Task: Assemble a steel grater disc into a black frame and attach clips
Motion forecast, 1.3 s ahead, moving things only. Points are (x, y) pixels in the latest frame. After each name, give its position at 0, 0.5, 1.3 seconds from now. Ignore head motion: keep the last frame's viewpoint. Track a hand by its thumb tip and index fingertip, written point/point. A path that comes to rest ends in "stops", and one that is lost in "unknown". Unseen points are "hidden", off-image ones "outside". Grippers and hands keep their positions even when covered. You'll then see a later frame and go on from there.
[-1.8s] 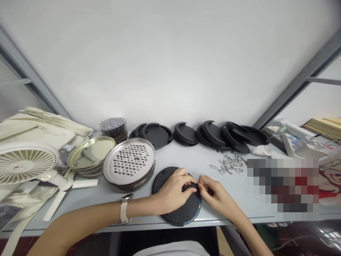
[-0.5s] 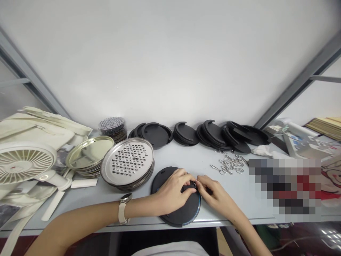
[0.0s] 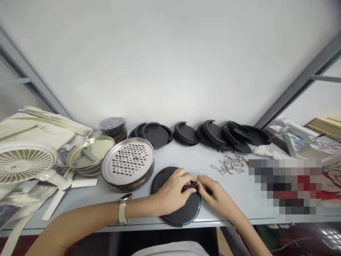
left hand: (193, 189)/(198, 186) (192, 186)/(200, 185) (192, 189)/(195, 179)

